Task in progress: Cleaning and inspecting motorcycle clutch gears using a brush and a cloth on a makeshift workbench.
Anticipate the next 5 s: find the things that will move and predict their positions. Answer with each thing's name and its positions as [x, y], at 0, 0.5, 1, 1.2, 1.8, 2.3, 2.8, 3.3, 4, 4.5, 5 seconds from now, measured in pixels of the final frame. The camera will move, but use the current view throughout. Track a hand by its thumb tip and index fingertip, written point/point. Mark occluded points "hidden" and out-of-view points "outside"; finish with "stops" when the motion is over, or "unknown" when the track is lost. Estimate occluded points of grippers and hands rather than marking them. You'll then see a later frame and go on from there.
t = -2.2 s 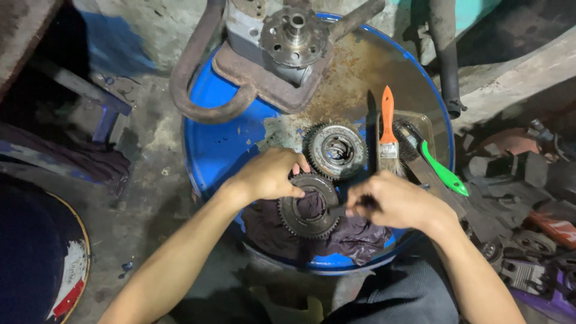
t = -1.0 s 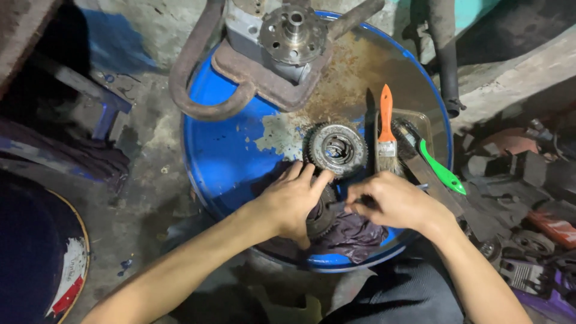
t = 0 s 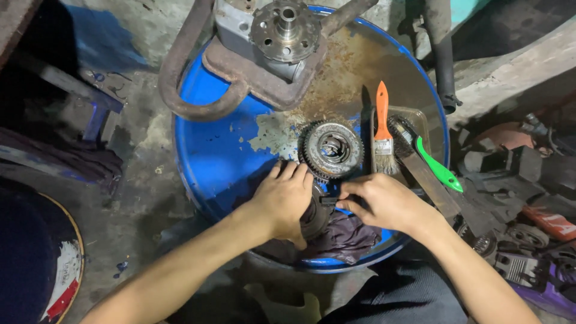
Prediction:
dark toothed ring gear: [311, 212] [310, 213] [309, 212] [310, 213] [309, 211] [309, 212] [309, 211] [307, 210] [303, 210] [300, 208] [290, 209]
thin black brush: [338, 201] [337, 217] [336, 209] [332, 191] [331, 197] [328, 198] [325, 192] [373, 246] [380, 252] [317, 186] [360, 201]
left hand: [303, 249]/[307, 182] [299, 248]/[306, 182] [298, 246]/[306, 182] [297, 245]/[305, 183] [299, 247]/[304, 184] [304, 249]/[307, 183] [302, 248]/[304, 184] [301, 247]/[302, 185] [291, 249]/[296, 177] [269, 244]/[285, 179] [267, 242]/[286, 181]
right hand: [341, 204]/[344, 203] [342, 223]/[345, 220] [342, 212]/[344, 213] [336, 198]/[340, 198] [336, 201]/[341, 205] [332, 200]/[340, 202] [326, 202]/[333, 202] [332, 206]/[334, 190] [341, 219]/[337, 204] [328, 202]/[328, 192] [290, 215]/[297, 212]

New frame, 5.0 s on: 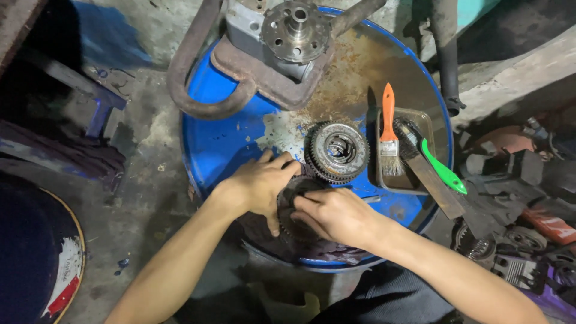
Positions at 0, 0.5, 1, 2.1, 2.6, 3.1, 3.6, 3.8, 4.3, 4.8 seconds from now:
thin black brush: [367, 200] [347, 207] [349, 203] [345, 194] [333, 186] [335, 187] [336, 190] [344, 200] [343, 198] [336, 189]
right hand: [298, 213]/[305, 210] [336, 215]/[340, 212] [343, 209]/[351, 206] [340, 199]/[346, 196] [332, 190]/[338, 189] [333, 191]/[342, 188] [337, 195]/[346, 192] [339, 204]/[350, 201] [340, 203]/[351, 199] [336, 196]/[345, 193]

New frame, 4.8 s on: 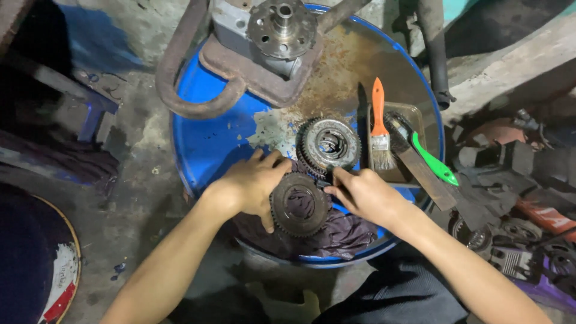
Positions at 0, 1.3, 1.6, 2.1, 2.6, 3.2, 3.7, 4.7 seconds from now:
thin black brush: [328, 184] hidden [327, 182] [327, 183] [333, 201] [346, 196] [332, 187] [333, 185]
left hand: [268, 234]/[286, 176] [267, 234]/[288, 173] [270, 233]/[288, 172] [293, 240]/[302, 184] [301, 207]/[297, 203] [310, 195]/[322, 178] [299, 203]/[291, 173] [293, 196]/[293, 172]
right hand: [328, 192]/[337, 188] [325, 227]/[332, 226] [328, 195]/[338, 190] [329, 193]/[337, 190] [332, 207]/[340, 204] [350, 203]/[355, 195] [334, 194]/[337, 187] [333, 191]/[340, 192]

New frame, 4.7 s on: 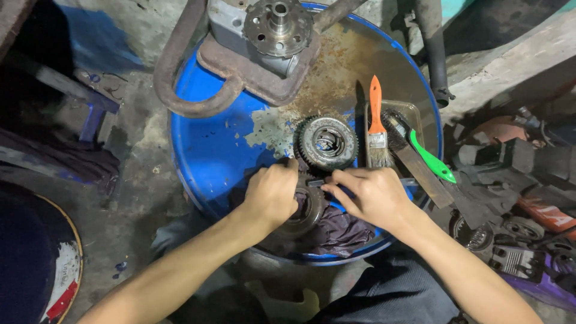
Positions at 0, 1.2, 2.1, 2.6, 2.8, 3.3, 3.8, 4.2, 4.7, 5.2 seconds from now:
dark toothed ring gear: [299, 208] [300, 207] [290, 164] [289, 173] [290, 169] [286, 166] [293, 164] [294, 171] [304, 172] [310, 178]
thin black brush: [329, 183] [318, 182] [378, 140] [372, 171] [372, 162] [335, 176] [327, 183] [333, 173] [365, 146] [362, 159]
dark purple cloth: [331, 234] [331, 234] [316, 223] [316, 216] [320, 208] [322, 211] [314, 202] [311, 217] [323, 208] [329, 214]
left hand: [290, 194]/[290, 170] [290, 196]/[298, 175] [293, 157]/[276, 138] [279, 145]/[274, 145] [277, 146]/[275, 140] [268, 155]/[269, 141] [285, 169]/[284, 161] [274, 165]/[277, 167] [287, 163]/[311, 134] [304, 167]/[333, 140]
right hand: [329, 189]/[337, 189] [326, 185]/[332, 185] [372, 160]/[368, 160] [390, 165]/[377, 170] [393, 161]/[380, 167] [357, 194]/[350, 191] [313, 187]/[317, 170] [321, 176]/[323, 179] [337, 173]/[353, 159] [338, 168]/[346, 175]

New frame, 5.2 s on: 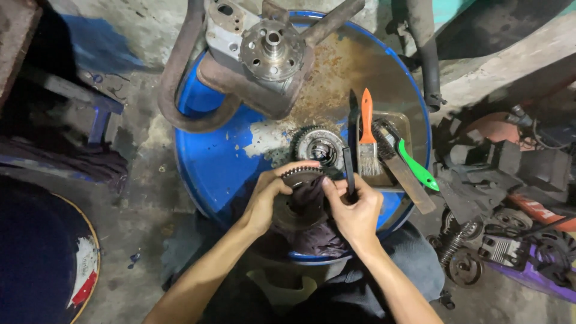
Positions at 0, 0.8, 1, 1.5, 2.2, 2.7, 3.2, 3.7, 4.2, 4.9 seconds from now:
dark toothed ring gear: [300, 196] [296, 200] [293, 196] [296, 191] [298, 188] [290, 191] [286, 189] [273, 179] [261, 168] [261, 167]
thin black brush: [348, 173] [337, 178] [334, 174] [330, 178] [312, 210] [293, 225] [316, 199] [367, 196] [331, 201] [313, 180]
dark purple cloth: [315, 229] [315, 229] [310, 230] [305, 225] [294, 234] [298, 240] [304, 236] [301, 224] [300, 230] [300, 230]
left hand: [294, 188]/[320, 161] [282, 164]/[303, 148] [273, 158]/[308, 156] [293, 177]/[305, 150] [269, 163]/[309, 152] [262, 154]/[307, 158] [249, 147]/[299, 151] [204, 171]/[277, 141] [207, 162]/[256, 125] [226, 166]/[254, 129]
right hand: [327, 181]/[334, 187] [320, 178]/[328, 187] [315, 173]/[327, 182] [318, 181]/[319, 193] [302, 205]/[292, 195] [300, 228]/[282, 224] [324, 208]/[309, 197] [341, 190]/[351, 192] [316, 211]/[312, 189] [320, 194]/[311, 181]

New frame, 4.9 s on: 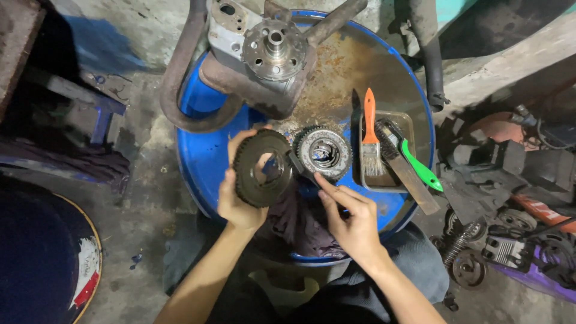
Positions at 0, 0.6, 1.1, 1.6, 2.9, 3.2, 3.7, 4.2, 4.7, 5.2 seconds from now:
dark toothed ring gear: [263, 167] [294, 183] [267, 167] [286, 181] [288, 186] [297, 195] stops
thin black brush: [315, 180] [318, 206] [314, 195] [330, 173] [337, 180] [332, 184] [329, 181] [341, 162] [331, 183] [324, 198]
left hand: [227, 166]/[255, 130] [243, 155]/[296, 146] [196, 153]/[264, 123] [226, 154]/[294, 135] [243, 148]/[303, 142] [267, 151]/[320, 155] [275, 156]/[325, 164] [299, 149]/[328, 164] [290, 151]/[331, 168] [288, 152]/[326, 161]
right hand: [322, 194]/[313, 181] [306, 208]/[298, 198] [320, 200]/[311, 193] [340, 180]/[331, 174] [345, 189]/[339, 184] [341, 190]/[332, 189] [345, 190]/[333, 187] [332, 169]/[335, 172] [311, 205]/[302, 198] [305, 216]/[295, 215]

